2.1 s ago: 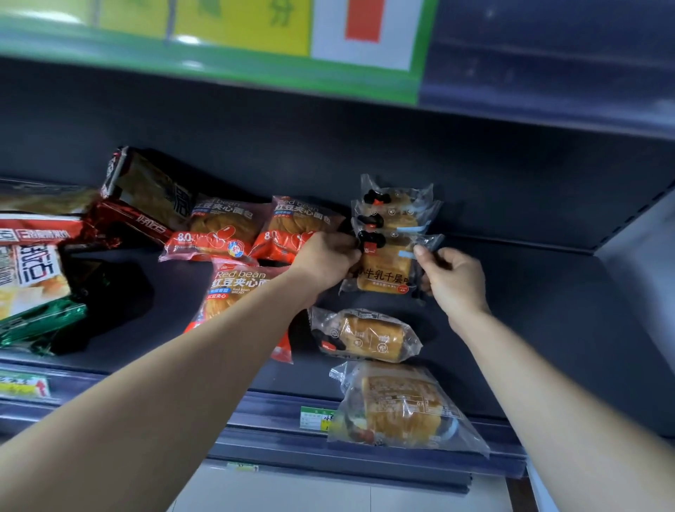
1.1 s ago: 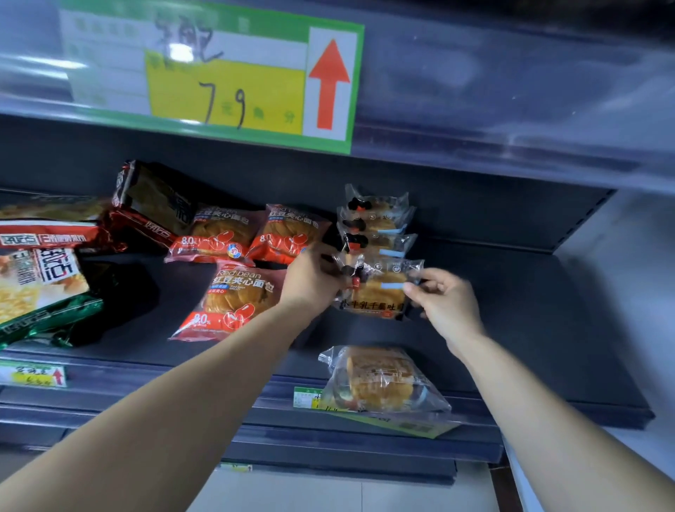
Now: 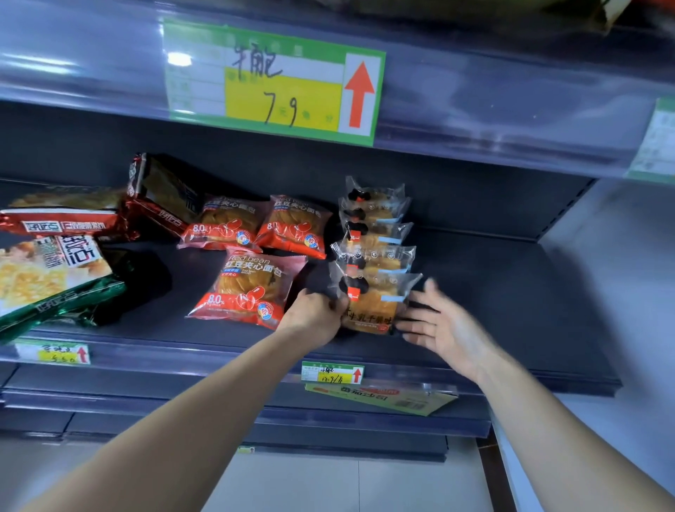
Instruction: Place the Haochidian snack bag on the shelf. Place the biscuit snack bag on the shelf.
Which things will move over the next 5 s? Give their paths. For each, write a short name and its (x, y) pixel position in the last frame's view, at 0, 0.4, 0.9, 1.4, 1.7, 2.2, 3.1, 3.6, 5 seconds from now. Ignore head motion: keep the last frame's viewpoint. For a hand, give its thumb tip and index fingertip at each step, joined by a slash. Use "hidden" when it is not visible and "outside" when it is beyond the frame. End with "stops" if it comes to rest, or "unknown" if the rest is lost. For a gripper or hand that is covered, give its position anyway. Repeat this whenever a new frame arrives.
red bean bread pack: (294, 226) (294, 226) (291, 225) (301, 228) (296, 229) (299, 220) (306, 180) (300, 179) (300, 184)
red bean bread pack: (225, 223) (225, 223) (224, 219) (242, 219) (240, 224) (231, 221) (287, 220) (301, 222) (297, 209)
red bean bread pack: (248, 286) (248, 286) (248, 286) (248, 286) (248, 286) (248, 286) (248, 286) (248, 286) (293, 256)
left hand: (334, 297)/(334, 308) (337, 299)/(338, 313) (253, 255)/(246, 239) (238, 222)/(199, 204) (239, 231)/(204, 213) (221, 215)/(190, 208) (272, 231)/(257, 204) (290, 223)/(264, 204) (293, 259)/(254, 205)
right hand: (419, 284)/(400, 298) (398, 299)/(414, 287) (302, 231)/(307, 222) (294, 226)/(302, 192) (278, 244)/(299, 212) (308, 219)/(304, 191) (333, 177)/(335, 180) (315, 178)/(325, 187) (300, 245)/(308, 218)

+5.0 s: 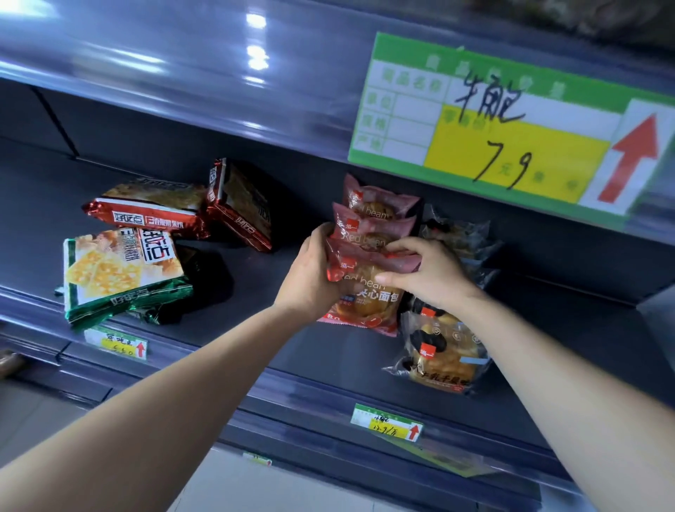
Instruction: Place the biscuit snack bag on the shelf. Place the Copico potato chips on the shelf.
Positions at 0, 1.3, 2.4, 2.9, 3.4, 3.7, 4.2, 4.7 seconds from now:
clear-wrapped milk toast pack: (443, 356) (443, 339) (437, 333) (452, 332) stops
red Haochidian cracker pack: (241, 204) (241, 204) (241, 204) (241, 204) (241, 204) (236, 202) (254, 206) (284, 207)
red Haochidian cracker pack: (148, 205) (148, 205) (148, 205) (148, 205) (148, 205) (155, 199) (120, 167) (209, 204)
left hand: (362, 289)/(330, 224) (412, 351)/(405, 319) (367, 317)/(327, 269) (257, 270)/(245, 250) (161, 193)/(124, 182) (154, 198)/(140, 206) (119, 187)/(107, 179) (194, 218)/(190, 187)
right hand: (374, 276)/(384, 247) (445, 366)/(482, 307) (448, 361)/(492, 302) (351, 275)/(366, 247) (238, 209)/(243, 243) (240, 218)/(244, 228) (255, 235)/(275, 220) (288, 225)/(292, 204)

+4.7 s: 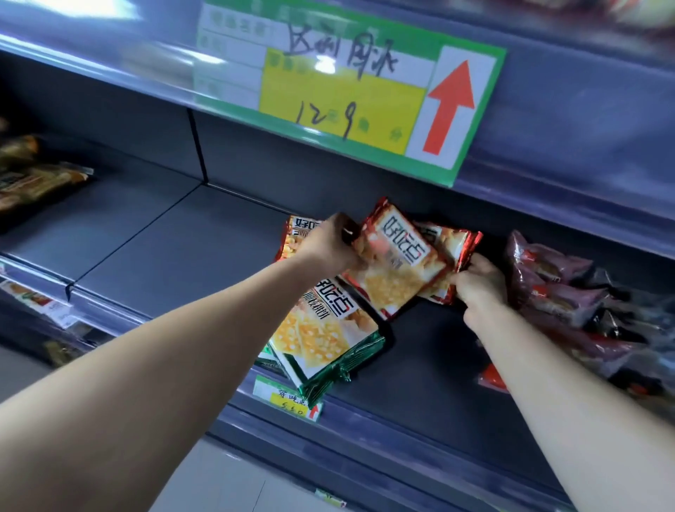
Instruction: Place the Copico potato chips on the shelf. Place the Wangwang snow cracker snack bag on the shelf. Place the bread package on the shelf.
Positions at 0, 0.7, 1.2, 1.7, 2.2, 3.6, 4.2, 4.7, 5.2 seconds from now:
red Haochidian cracker pack: (445, 259) (414, 223) (410, 219) (416, 211) stops
red Haochidian cracker pack: (393, 259) (398, 269) (398, 267) (394, 248) (400, 250) (364, 209) stops
red Haochidian cracker pack: (303, 238) (311, 242) (318, 238) (314, 191) (328, 217) (356, 224) stops
green Haochidian cracker pack: (320, 333) (320, 333) (320, 333) (320, 333) (320, 333) (329, 313) (390, 286) (388, 258) (354, 246)
green Haochidian cracker pack: (268, 357) (268, 357) (268, 357) (268, 357) (268, 357) (268, 357) (302, 327) (367, 303) (373, 303)
left hand: (366, 269)/(356, 234) (353, 246)/(335, 219) (308, 250)/(304, 242) (297, 216)/(279, 195) (302, 241)/(296, 215) (323, 271)/(310, 262) (305, 311)/(284, 275) (334, 283)/(320, 258) (350, 293)/(373, 217)
right hand: (449, 279)/(449, 255) (403, 277)/(433, 279) (406, 277)/(427, 277) (405, 255)/(446, 251) (418, 263)/(418, 268) (389, 288)/(380, 302) (407, 301)/(419, 302) (423, 296)/(424, 290) (397, 295)/(445, 234)

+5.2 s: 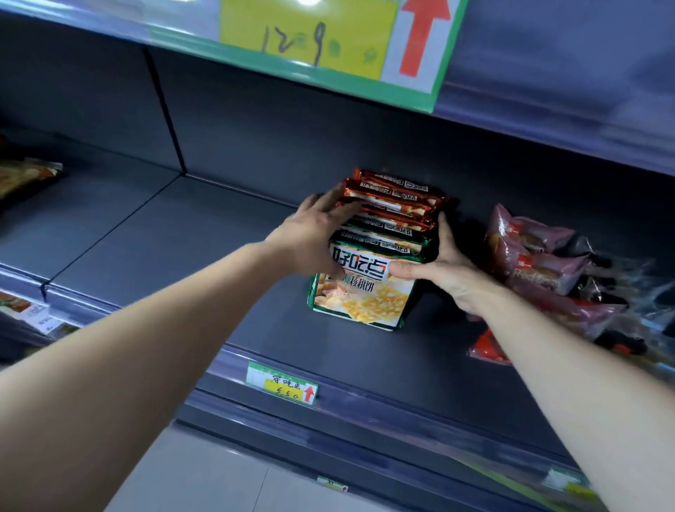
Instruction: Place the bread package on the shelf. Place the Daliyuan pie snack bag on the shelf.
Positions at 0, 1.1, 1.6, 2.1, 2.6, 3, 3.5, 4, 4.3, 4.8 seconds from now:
green Haochidian cracker pack: (364, 285) (325, 274) (326, 275) (323, 273) (351, 265) (351, 265) hidden hidden hidden hidden
stack of Wangwang rice cracker packs: (21, 174) (21, 174) (21, 174) (21, 174) (21, 174) (21, 174) (21, 174) outside outside (3, 186)
left hand: (339, 275)/(358, 196) (303, 255)/(323, 190) (293, 270)/(311, 197) (285, 267)/(286, 190) (99, 282)/(110, 264) outside outside outside outside outside
right hand: (386, 272)/(432, 211) (349, 257)/(379, 183) (347, 287)/(361, 193) (344, 280)/(365, 197) (218, 273)/(220, 245) (54, 250)/(70, 229) outside outside outside outside/(7, 189)

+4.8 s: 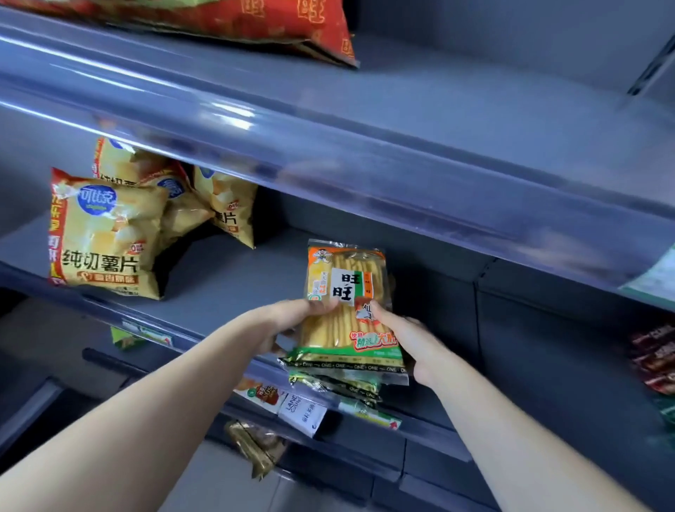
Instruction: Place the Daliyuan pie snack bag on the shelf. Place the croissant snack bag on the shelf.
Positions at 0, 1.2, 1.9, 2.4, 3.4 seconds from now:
stack of Wangwang rice cracker packs: (346, 308) (404, 259) (403, 250) (403, 249) (398, 257)
left hand: (337, 300)/(322, 322) (383, 293)/(373, 242) (370, 303)/(358, 251) (363, 296)/(350, 271) (228, 317)/(227, 297)
right hand: (360, 301)/(374, 320) (397, 294)/(420, 271) (394, 316)/(415, 269) (405, 308)/(421, 285) (316, 317)/(318, 303)

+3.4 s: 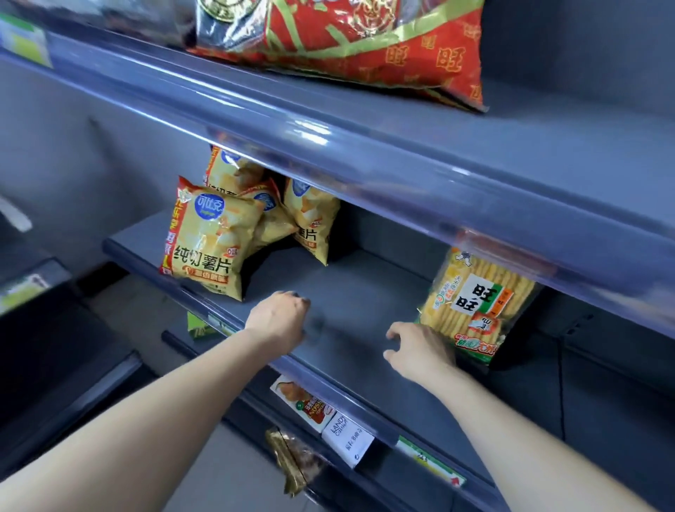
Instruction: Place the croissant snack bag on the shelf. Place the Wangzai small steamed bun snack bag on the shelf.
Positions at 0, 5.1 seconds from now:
yellow Copico chips bag: (211, 238) (223, 200)
yellow Copico chips bag: (233, 171) (240, 152)
left hand: (301, 330)/(302, 310) (222, 214)/(224, 157)

